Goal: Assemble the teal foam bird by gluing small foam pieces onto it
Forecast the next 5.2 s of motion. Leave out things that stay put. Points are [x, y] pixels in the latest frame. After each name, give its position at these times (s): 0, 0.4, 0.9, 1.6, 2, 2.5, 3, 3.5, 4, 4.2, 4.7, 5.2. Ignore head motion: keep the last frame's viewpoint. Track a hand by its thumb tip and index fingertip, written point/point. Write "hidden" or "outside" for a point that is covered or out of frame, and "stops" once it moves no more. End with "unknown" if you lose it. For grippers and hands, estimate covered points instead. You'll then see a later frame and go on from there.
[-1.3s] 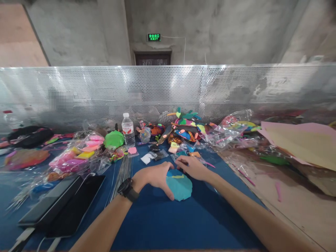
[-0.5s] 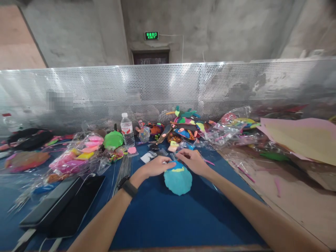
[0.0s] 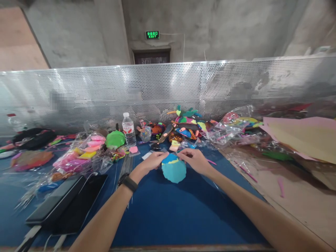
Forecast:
teal foam bird: [174, 169] [176, 169] [176, 170] [178, 169] [177, 170] [176, 170] [177, 171] [177, 173] stops
left hand: [171, 152]/[168, 162] [173, 159]/[173, 161] [173, 158]/[173, 161] [173, 159]/[175, 161] [176, 163]/[172, 167] [173, 161]/[166, 167] [175, 166]/[170, 168] [162, 150]/[163, 149] [176, 153]/[178, 149] [176, 153]/[180, 160] [174, 154]/[170, 163] [160, 164]/[162, 166]
right hand: [179, 154]/[180, 159] [179, 156]/[177, 157] [175, 163]/[173, 163] [178, 159]/[176, 147] [178, 157]/[174, 158] [178, 157]/[175, 158] [178, 158]/[174, 159] [179, 162]/[178, 163] [175, 160]/[174, 163] [175, 158]/[177, 165] [175, 158]/[174, 161] [178, 158]/[177, 161]

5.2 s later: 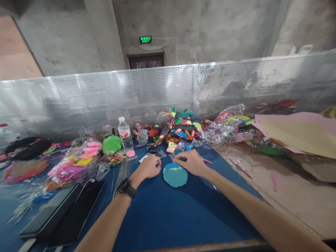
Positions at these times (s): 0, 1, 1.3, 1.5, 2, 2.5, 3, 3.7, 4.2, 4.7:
teal foam bird: [175, 175] [179, 178] [181, 179] [181, 179] [181, 179] [184, 180] [178, 171] [175, 170] stops
left hand: [157, 167]/[160, 168] [171, 165]/[169, 169] [174, 170]/[169, 165] [178, 192]/[173, 160] [180, 195]/[175, 158] [180, 193]/[178, 160] [175, 162]/[176, 162] [172, 156]/[174, 158] [175, 161]/[175, 158] [173, 157]/[175, 156]
right hand: [175, 159]/[174, 162] [175, 158]/[178, 168] [176, 157]/[182, 167] [176, 157]/[183, 167] [176, 156]/[180, 165] [176, 154]/[179, 162] [177, 152]/[174, 151] [176, 160]/[170, 160] [175, 156]/[180, 164] [175, 154]/[181, 163]

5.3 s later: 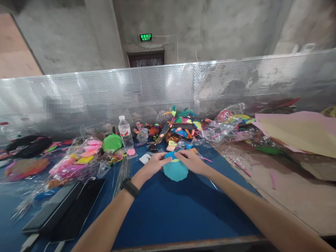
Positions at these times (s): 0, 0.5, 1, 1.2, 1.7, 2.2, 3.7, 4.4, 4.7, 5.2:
teal foam bird: [175, 167] [175, 169] [176, 168] [176, 167] [175, 167] [174, 169] [175, 172] stops
left hand: [173, 158]/[175, 156] [174, 160]/[175, 158] [174, 161]/[176, 158] [173, 158]/[175, 159] [174, 161]/[174, 159] [174, 163]/[175, 157] [163, 157]/[162, 161] [161, 166]/[165, 166] [164, 161]/[166, 161] [159, 164]/[163, 166]
right hand: [175, 154]/[182, 162] [174, 155]/[181, 163] [175, 155]/[180, 163] [175, 154]/[182, 162] [175, 154]/[179, 162] [174, 155]/[179, 163] [174, 159]/[182, 166] [174, 162]/[174, 163] [172, 166]/[171, 162] [172, 165]/[171, 164]

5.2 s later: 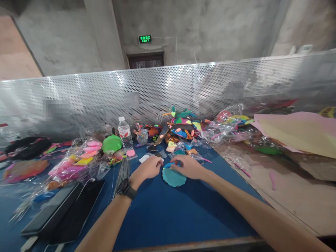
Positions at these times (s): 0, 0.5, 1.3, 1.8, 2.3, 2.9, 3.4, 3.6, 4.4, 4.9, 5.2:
teal foam bird: [174, 175] [174, 175] [174, 175] [174, 175] [174, 175] [174, 175] [174, 175] [176, 176] [179, 173] [176, 168] [176, 168]
small white foam piece: hidden [162, 159] [170, 158] [171, 157] hidden hidden hidden hidden hidden [182, 149] [183, 150]
left hand: [159, 165]/[163, 167] [159, 160]/[162, 158] [169, 158]/[170, 157] [170, 158]/[173, 163] [169, 157]/[168, 167] [166, 157]/[166, 161] [168, 157]/[166, 166] [168, 155]/[168, 164] [167, 151]/[168, 158] [163, 152]/[163, 159] [165, 151]/[166, 154]
right hand: [172, 166]/[171, 164] [177, 161]/[174, 161] [173, 161]/[171, 158] [173, 160]/[171, 156] [177, 158]/[183, 167] [176, 159]/[180, 165] [177, 159]/[183, 165] [176, 159]/[183, 166] [176, 157]/[181, 161] [177, 152]/[182, 156] [178, 151]/[182, 155]

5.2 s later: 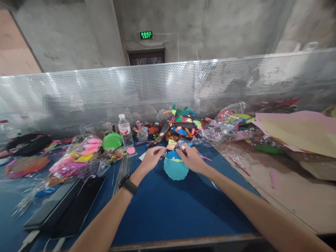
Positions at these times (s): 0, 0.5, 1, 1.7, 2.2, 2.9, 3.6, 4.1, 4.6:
left hand: [165, 149]/[167, 152] [165, 148]/[168, 152] [172, 159]/[173, 158] [174, 161]/[171, 151] [174, 156]/[176, 154] [175, 160]/[177, 156] [175, 159]/[177, 157] [175, 160]/[177, 157] [176, 162]/[177, 161]

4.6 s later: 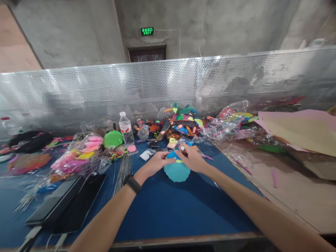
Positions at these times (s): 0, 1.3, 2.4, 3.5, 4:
small white foam piece: [182, 148] [182, 148] hidden [173, 156] [172, 155]
left hand: [177, 160]/[178, 159] [177, 161]/[178, 155] [172, 154]/[175, 155] [174, 162]/[178, 158] [174, 161]/[177, 157]
right hand: [177, 151]/[182, 154] [177, 152]/[182, 154] [179, 149]/[175, 146] [174, 158]/[173, 159] [174, 158]/[174, 159]

